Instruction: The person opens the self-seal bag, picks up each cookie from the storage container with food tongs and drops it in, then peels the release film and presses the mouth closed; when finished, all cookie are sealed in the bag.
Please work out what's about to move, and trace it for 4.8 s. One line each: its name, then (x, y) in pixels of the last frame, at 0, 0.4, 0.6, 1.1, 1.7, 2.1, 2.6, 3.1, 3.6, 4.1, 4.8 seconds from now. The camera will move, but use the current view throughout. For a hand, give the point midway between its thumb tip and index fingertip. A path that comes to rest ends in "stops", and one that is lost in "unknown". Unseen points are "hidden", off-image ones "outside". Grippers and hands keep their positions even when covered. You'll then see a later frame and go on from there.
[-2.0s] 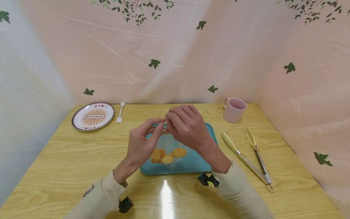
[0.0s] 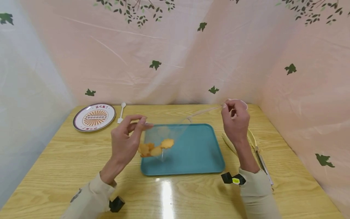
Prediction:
thin clear release film strip: (206, 110) (207, 112) (211, 111) (211, 138) (211, 146) (211, 148) (212, 150) (212, 150) (212, 150) (210, 148) hidden
right hand: (224, 106) (229, 105) (233, 104) (209, 123) (204, 132) (205, 135) (206, 136) (205, 136) (206, 135) (205, 128) (187, 124)

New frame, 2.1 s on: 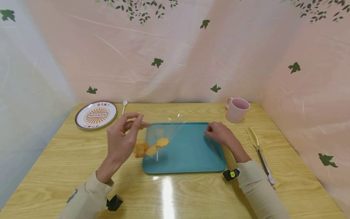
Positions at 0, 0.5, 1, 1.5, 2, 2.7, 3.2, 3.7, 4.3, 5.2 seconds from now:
clear self-seal bag of cookies: (156, 139) (157, 139) (157, 139) (157, 139) (157, 139) (164, 139) (164, 142) (171, 143) (169, 145) (169, 147)
right hand: (207, 133) (208, 135) (207, 135) (207, 134) (207, 126) (190, 123) (186, 130) (194, 130) (196, 132) (198, 134)

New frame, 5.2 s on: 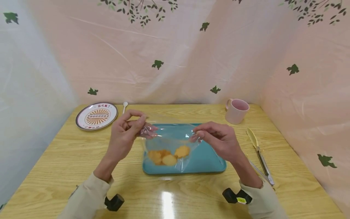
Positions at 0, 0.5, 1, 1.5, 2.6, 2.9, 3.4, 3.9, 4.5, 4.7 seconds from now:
left hand: (147, 119) (147, 120) (145, 118) (143, 121) (147, 119) (146, 116) (149, 120) (161, 128) (168, 130) (167, 130)
right hand: (197, 134) (199, 127) (199, 125) (205, 127) (202, 131) (203, 129) (199, 131) (194, 129) (173, 137) (173, 137)

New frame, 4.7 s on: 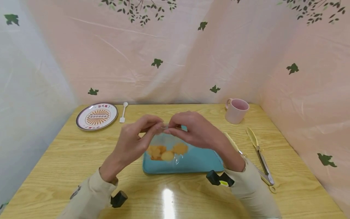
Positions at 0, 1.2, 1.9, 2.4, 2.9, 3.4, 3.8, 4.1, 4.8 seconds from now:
clear self-seal bag of cookies: (167, 145) (166, 145) (168, 145) (164, 143) (142, 147) (123, 157) (119, 160) (119, 155) (120, 153)
left hand: (163, 125) (154, 128) (151, 126) (145, 126) (122, 133) (102, 143) (102, 143) (105, 135) (109, 132)
right hand: (169, 133) (192, 143) (197, 136) (190, 134) (168, 142) (150, 152) (144, 150) (142, 138) (141, 132)

